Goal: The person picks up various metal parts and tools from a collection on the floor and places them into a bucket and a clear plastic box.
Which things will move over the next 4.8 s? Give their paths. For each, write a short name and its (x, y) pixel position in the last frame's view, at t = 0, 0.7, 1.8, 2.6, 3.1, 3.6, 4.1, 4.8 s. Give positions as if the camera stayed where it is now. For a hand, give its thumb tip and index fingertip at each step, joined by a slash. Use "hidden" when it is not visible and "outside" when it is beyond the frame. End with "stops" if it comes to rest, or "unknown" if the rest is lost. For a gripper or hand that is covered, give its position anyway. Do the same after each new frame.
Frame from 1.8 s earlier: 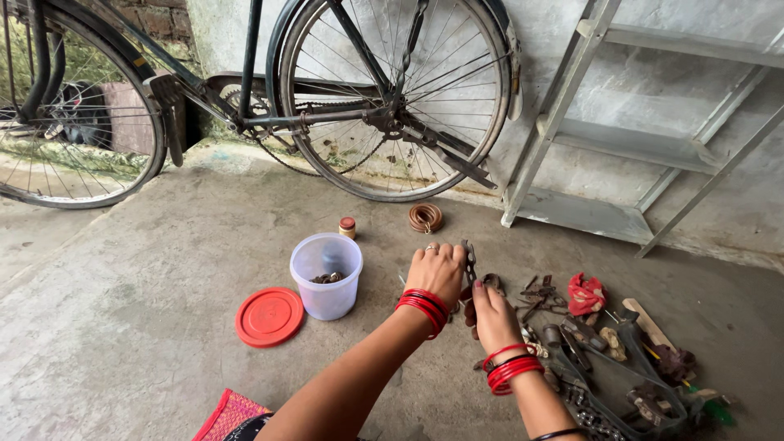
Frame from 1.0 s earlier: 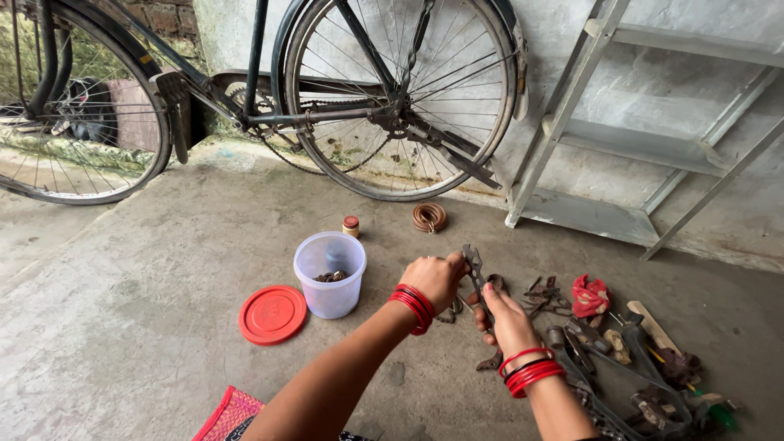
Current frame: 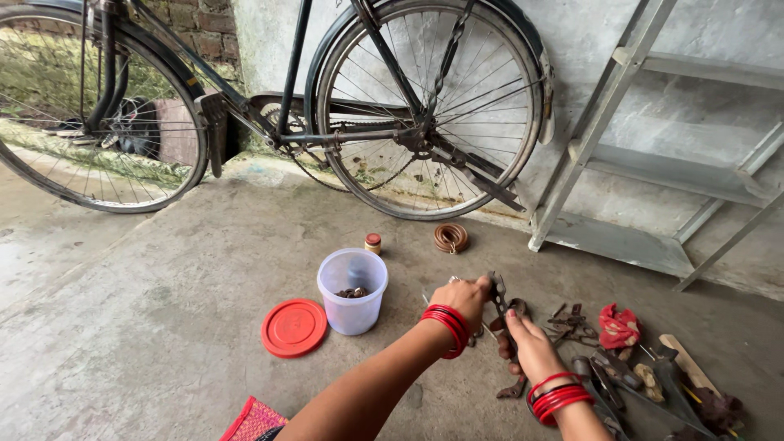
flat multi-hole bicycle spanner: (500, 304) (501, 305) (496, 306) (504, 319) (504, 347) (503, 364) stops
small silver bolt: hidden hidden hidden hidden (468, 303) (472, 302) (475, 297) (479, 290)
left hand: (477, 303)/(480, 292) (490, 289)/(486, 297) (485, 289)/(476, 296) (483, 308)/(475, 312) (468, 307)/(465, 307) (466, 304)/(466, 304) (478, 298)/(477, 300) (481, 297)/(480, 303)
right hand: (513, 313)/(497, 329) (513, 318)/(495, 334) (507, 316)/(489, 332) (513, 331)/(492, 343) (506, 373)/(507, 380) (493, 365)/(509, 365) (481, 293)/(479, 316) (489, 289)/(493, 299)

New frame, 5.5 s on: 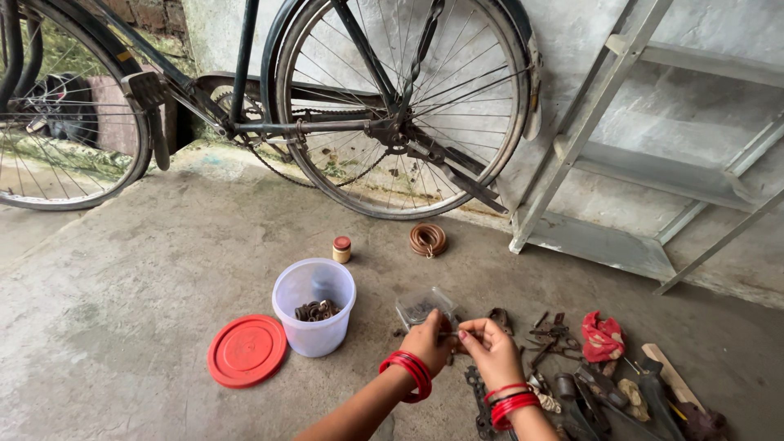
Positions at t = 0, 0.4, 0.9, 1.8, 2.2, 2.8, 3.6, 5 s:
small silver bolt: (450, 333) (452, 322) (439, 362) (424, 315) hidden hidden hidden hidden
clear plastic box with lid: (425, 310) (425, 310) (425, 310) (416, 314) (416, 318) (402, 317) stops
left hand: (458, 329)/(447, 322) (434, 317)/(425, 321) (403, 345)/(393, 320) (392, 292)/(391, 298) (384, 290)/(384, 298) (378, 298)/(372, 311) (447, 371)/(441, 341) (448, 370)/(440, 338)
right hand: (462, 331)/(459, 328) (469, 329)/(468, 320) (455, 358)/(454, 356) (439, 317)/(437, 315) (424, 336)/(438, 322) (442, 342)/(449, 322) (476, 349)/(484, 337) (507, 327)/(501, 321)

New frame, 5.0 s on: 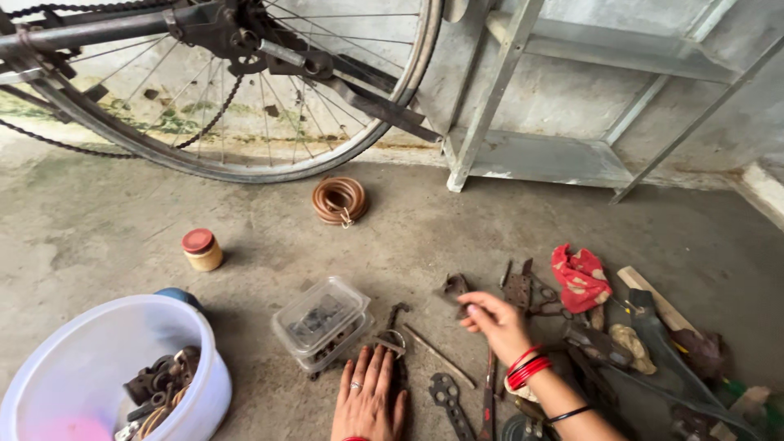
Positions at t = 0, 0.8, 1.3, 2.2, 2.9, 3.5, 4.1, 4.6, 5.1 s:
short thin metal pin: (505, 273) (505, 273) (505, 273) (505, 273) (505, 273) (505, 273) (493, 278) (484, 281) (438, 303)
left hand: (404, 393)/(384, 350) (402, 393)/(391, 355) (401, 391)/(392, 358) (403, 394)/(388, 346) (409, 389)/(392, 340) (437, 375)/(417, 326) (446, 365)/(425, 320) stops
right hand: (472, 309)/(462, 302) (332, 324)/(319, 306) (350, 326)/(319, 323) (442, 307)/(443, 280) (479, 321)/(489, 292) (475, 324)/(486, 295) (477, 288)/(492, 270) (488, 306)/(483, 291) (437, 308)/(425, 296)

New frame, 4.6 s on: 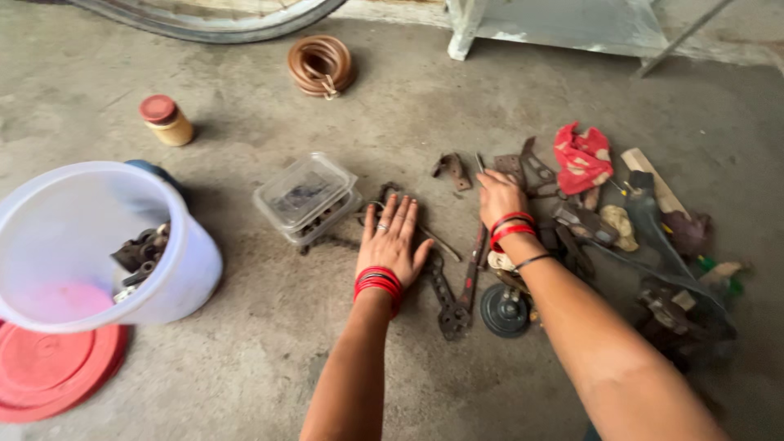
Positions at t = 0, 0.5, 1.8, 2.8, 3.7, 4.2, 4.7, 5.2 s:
rusty perforated metal plate: (508, 167) (508, 167) (495, 170) (436, 196) (436, 196) (436, 196) (427, 193) (436, 202)
metal plumb bob with bundled white string: (500, 261) (500, 261) (500, 261) (500, 261) (498, 242) (499, 247) (493, 234) (486, 220)
short thin metal pin: (480, 163) (428, 182) hidden hidden hidden hidden hidden hidden
right hand: (482, 189)/(478, 174) (427, 187)/(415, 175) (487, 174)/(498, 152) (514, 209)/(518, 194) (511, 193)/(502, 192) (487, 210)/(487, 201) (436, 207)/(438, 180) (450, 198)/(449, 185)

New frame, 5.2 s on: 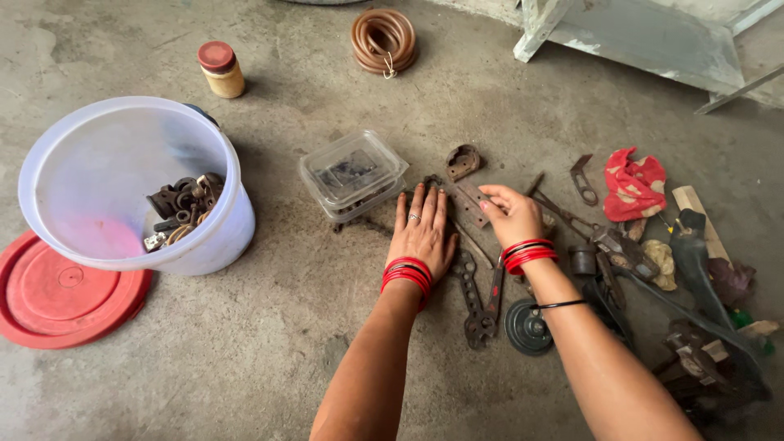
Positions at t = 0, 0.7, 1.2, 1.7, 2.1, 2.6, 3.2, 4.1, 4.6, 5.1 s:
clear plastic box with lid: (353, 176) (353, 176) (353, 176) (352, 176) (342, 173) (350, 172) (371, 171) (392, 172) stops
left hand: (456, 235)/(440, 189) (461, 237)/(444, 192) (458, 241)/(442, 196) (425, 241)/(416, 229) (318, 192)/(298, 189) (319, 184)/(306, 181) (331, 171)/(326, 171) (343, 163)/(340, 165) stops
right hand: (485, 201)/(485, 189) (207, 162)/(157, 162) (286, 152)/(268, 138) (413, 147)/(404, 154) (394, 153)/(385, 161) (389, 174)/(389, 172) (400, 187)/(405, 187) (412, 194)/(414, 198) stops

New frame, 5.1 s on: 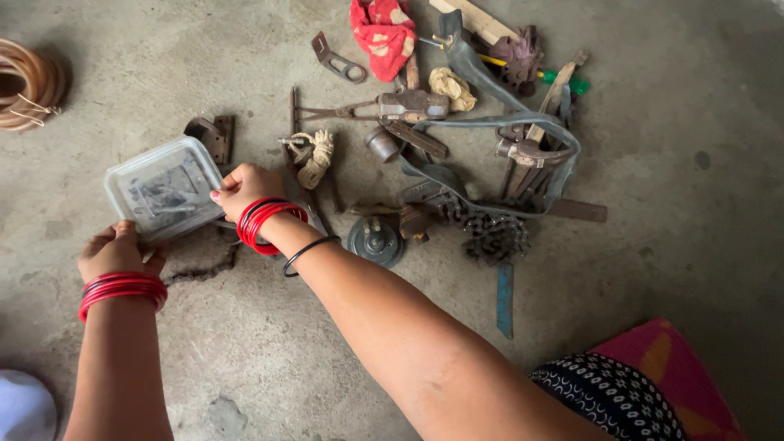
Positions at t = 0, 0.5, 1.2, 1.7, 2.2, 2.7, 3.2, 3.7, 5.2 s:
clear plastic box with lid: (165, 190) (168, 194) (170, 167) (315, 96) (560, 104) (638, 96) (668, 137) (641, 174) (646, 173)
left hand: (126, 221)/(129, 222) (124, 224)/(127, 225) (120, 206)/(124, 208) (276, 131)/(275, 136) (514, 124)/(496, 129) (603, 116)/(576, 119) (668, 179)/(619, 164) (648, 193)/(602, 184) (476, 235)/(474, 203)
right hand: (210, 192)/(223, 191) (211, 196)/(224, 195) (224, 174)/(234, 167) (367, 104)/(372, 95) (608, 140)/(607, 128) (683, 134)/(684, 124) (709, 170)/(711, 161) (676, 201)/(675, 199) (603, 204)/(618, 170)

